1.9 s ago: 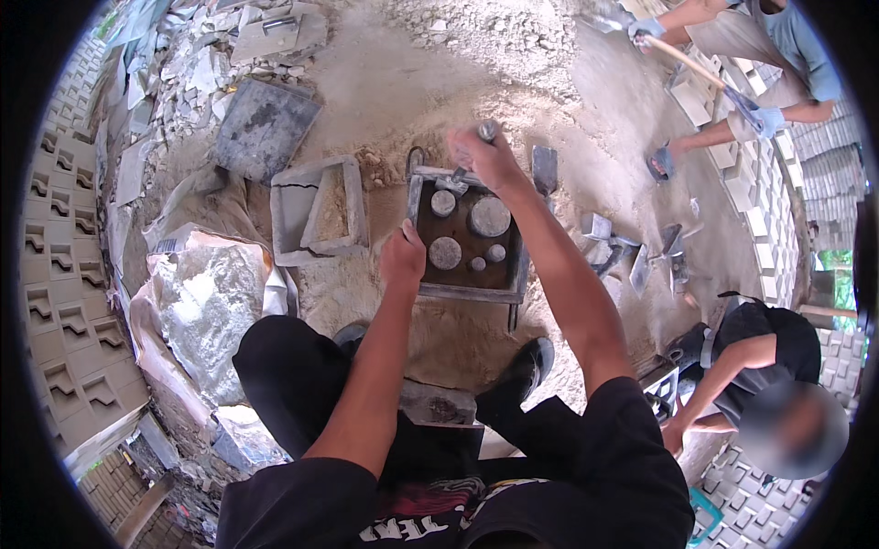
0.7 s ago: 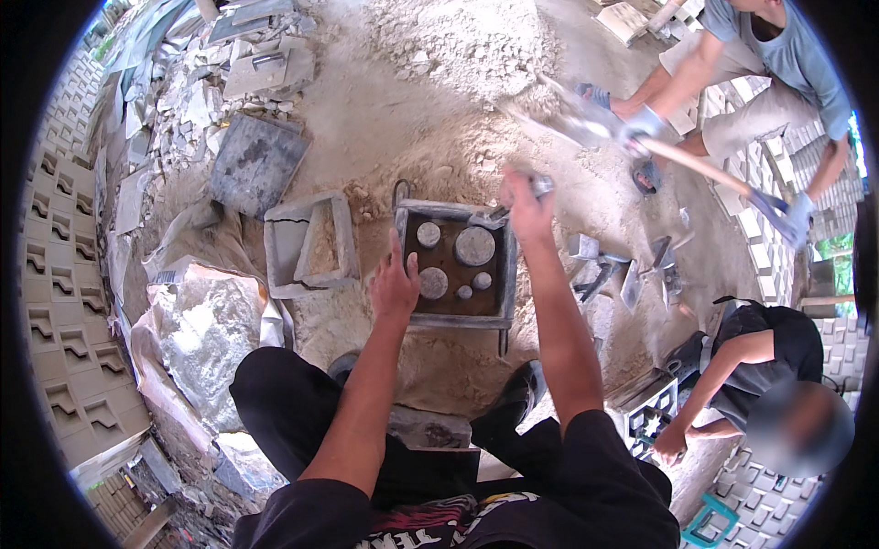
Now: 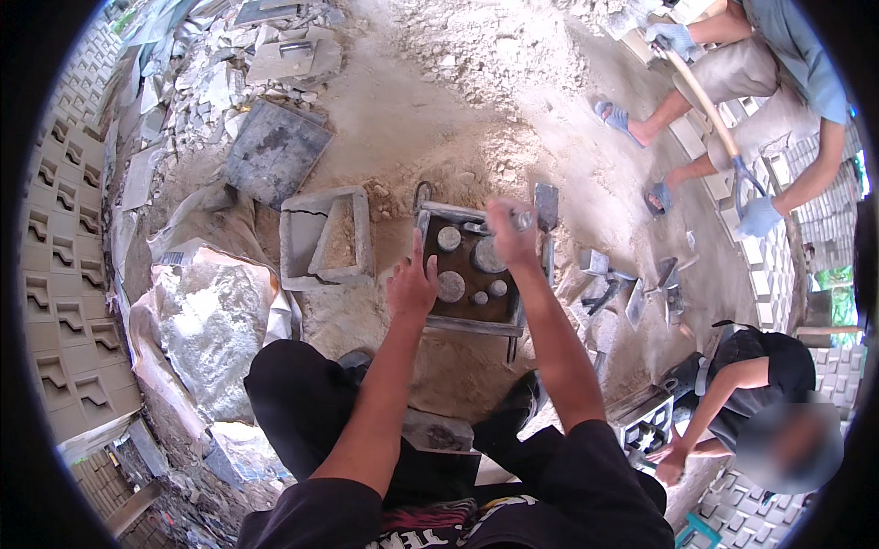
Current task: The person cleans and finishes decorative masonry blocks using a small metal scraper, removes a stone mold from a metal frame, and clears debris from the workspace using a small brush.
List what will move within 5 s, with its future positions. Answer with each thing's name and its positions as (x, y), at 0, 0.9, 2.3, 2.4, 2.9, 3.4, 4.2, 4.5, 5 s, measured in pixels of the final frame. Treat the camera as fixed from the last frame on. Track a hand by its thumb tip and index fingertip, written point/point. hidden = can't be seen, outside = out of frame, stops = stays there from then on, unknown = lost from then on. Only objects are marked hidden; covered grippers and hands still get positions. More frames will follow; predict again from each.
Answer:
metal tamper with long handle and block head: (500, 224) (486, 218) (489, 227) (493, 208) (472, 225) (469, 216) (431, 220) (440, 218) (458, 244)
left hand: (433, 261)/(414, 232) (436, 261)/(417, 232) (432, 262)/(413, 233) (425, 260)/(407, 231) (460, 253)/(432, 211) (493, 162)/(480, 190) (440, 165)/(431, 191) (454, 168)/(449, 185) (480, 194)/(470, 218)
right hand: (494, 196)/(487, 215) (474, 184)/(478, 208) (477, 184)/(480, 218) (490, 155)/(492, 199) (453, 201)/(473, 218) (590, 331)/(601, 307) (612, 320)/(618, 304) (613, 314)/(619, 298) (621, 327)/(627, 311)

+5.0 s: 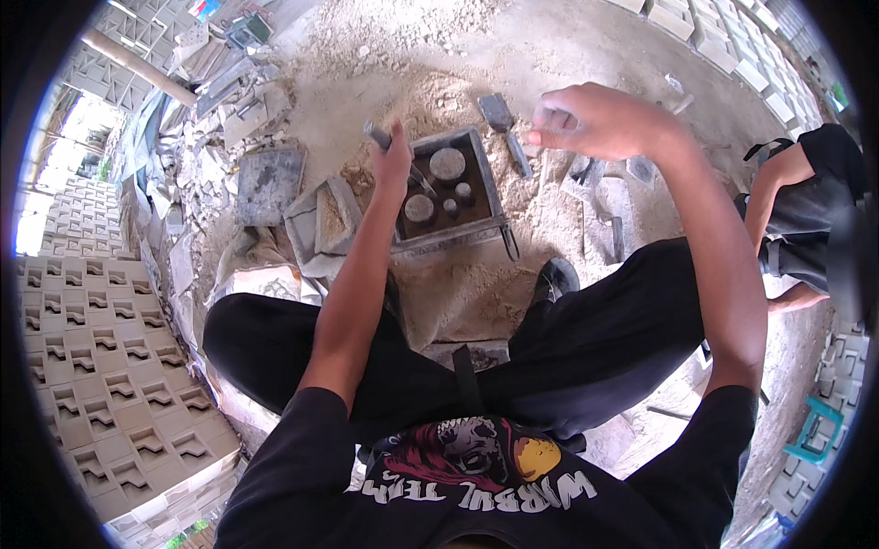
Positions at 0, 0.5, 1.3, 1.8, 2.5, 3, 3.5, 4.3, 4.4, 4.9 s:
metal tamper with long handle and block head: (405, 165) (414, 173) (422, 170) (362, 141) (361, 88) hidden hidden hidden hidden hidden
left hand: (398, 118)/(405, 140) (420, 140)/(426, 159) (429, 134)/(435, 163) (326, 105)/(339, 139) (257, 54)/(297, 56) unknown
right hand: (534, 139)/(555, 130) (536, 143)/(555, 136) (529, 161)/(551, 150) (523, 178)/(531, 155) (452, 164)/(474, 122) unknown

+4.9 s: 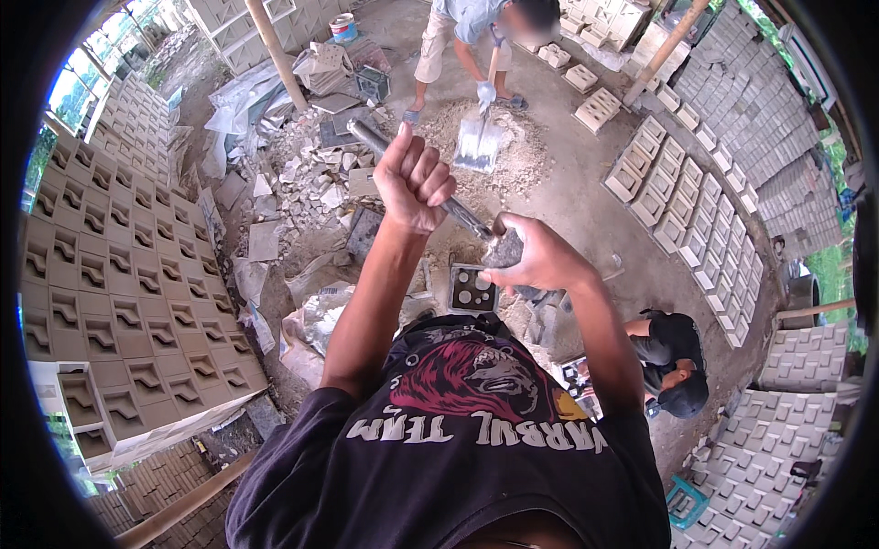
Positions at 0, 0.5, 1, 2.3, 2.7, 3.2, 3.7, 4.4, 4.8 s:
metal tamper with long handle and block head: (446, 202) (436, 200) (455, 219) (333, 214) (374, 206) (408, 197) (420, 204) (405, 203) (409, 201)
left hand: (403, 127)/(398, 174) (464, 169)/(445, 205) (475, 219)/(465, 224) (307, 152)/(312, 201) (317, 129)/(328, 172) (361, 122)/(369, 159) (381, 117)/(383, 160) (362, 116)/(365, 160) (361, 109)/(365, 155)
right hand: (486, 277)/(496, 247) (488, 228)/(505, 198) (487, 214)/(484, 193) (394, 263)/(409, 198) (412, 267)/(422, 253) (438, 252)/(460, 239) (431, 268)/(450, 266) (422, 265)/(442, 268) (431, 262)/(444, 258)

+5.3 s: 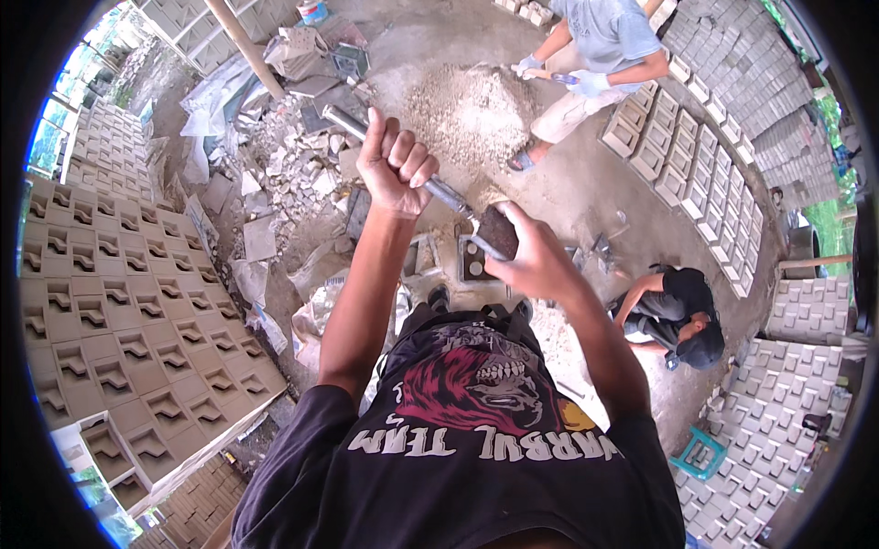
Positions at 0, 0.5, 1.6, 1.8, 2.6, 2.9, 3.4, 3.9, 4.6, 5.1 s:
metal tamper with long handle and block head: (434, 185) (511, 253) (519, 259) (514, 260) (514, 249) (499, 252) (488, 263) stops
left hand: (372, 113)/(381, 157) (524, 255)/(524, 257) (467, 276)/(458, 271) (459, 283)/(452, 280) (475, 267)/(472, 265) (451, 254)/(454, 256) (453, 268)/(448, 266) (453, 273)/(447, 270) (498, 289)/(497, 286) (454, 327)/(453, 321)
right hand: (481, 260)/(493, 215) (523, 256)/(530, 228) (529, 257)/(530, 256) (520, 259)/(521, 257) (533, 246)/(533, 246) (539, 253)/(532, 255) (517, 257)/(515, 263) (517, 276)/(522, 271) (542, 297)/(539, 294) (539, 345)/(539, 338)

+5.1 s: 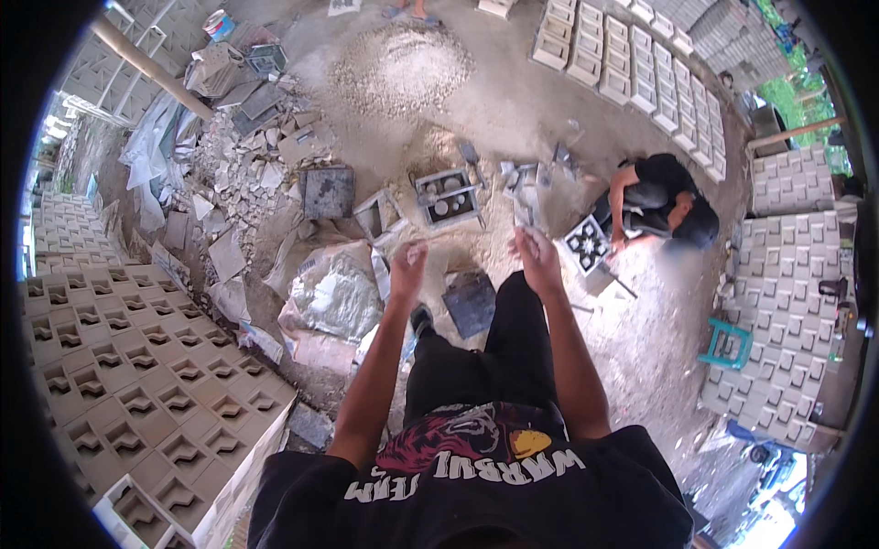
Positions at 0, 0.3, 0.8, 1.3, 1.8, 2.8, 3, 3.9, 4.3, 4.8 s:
left hand: (423, 250)/(422, 245) (409, 266)/(409, 261) (461, 280)/(460, 280) (466, 310)/(464, 310) (480, 338)/(474, 337) (444, 299)/(431, 298) (447, 289)/(438, 292) (447, 316)/(432, 314) (462, 332)/(448, 320) (490, 363)/(477, 349)
right hand: (518, 236)/(516, 231) (541, 244)/(534, 238) (556, 310)/(554, 305) (560, 329)/(559, 323) (533, 337)/(535, 332) (481, 299)/(494, 289) (479, 286)/(491, 283) (480, 312)/(499, 304) (494, 333)/(509, 319) (551, 351)/(545, 341)

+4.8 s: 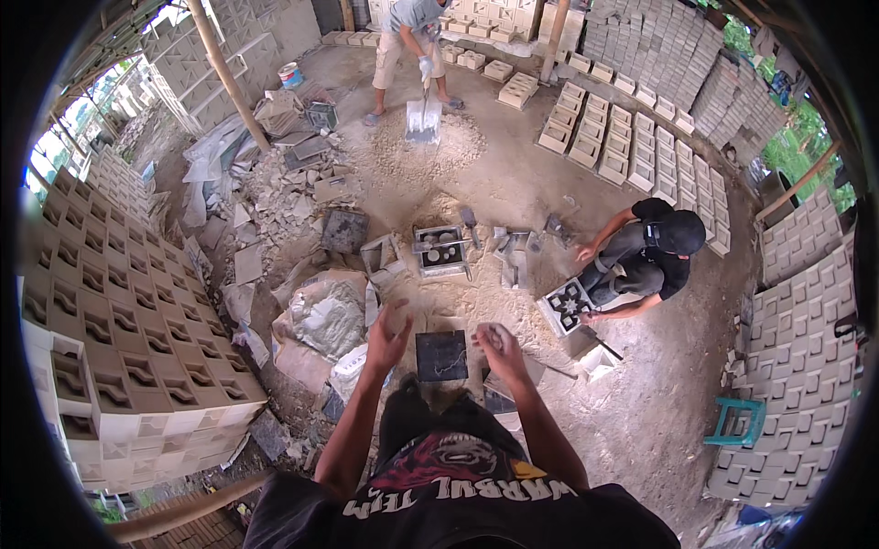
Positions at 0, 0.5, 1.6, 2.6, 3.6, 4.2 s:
metal tamper with long handle and block head: (442, 244) (442, 244) (442, 244) (446, 244) (439, 229) (436, 223)
left hand: (409, 318)/(403, 305) (391, 255)/(389, 245) (381, 201)/(382, 204) (436, 235)/(431, 228) (419, 248)/(416, 250) (418, 253)/(419, 260)
right hand: (478, 333)/(477, 330) (472, 262)/(473, 261) (461, 207)/(465, 211) (459, 245)/(461, 239) (437, 220)/(444, 218) (436, 203)/(436, 216)

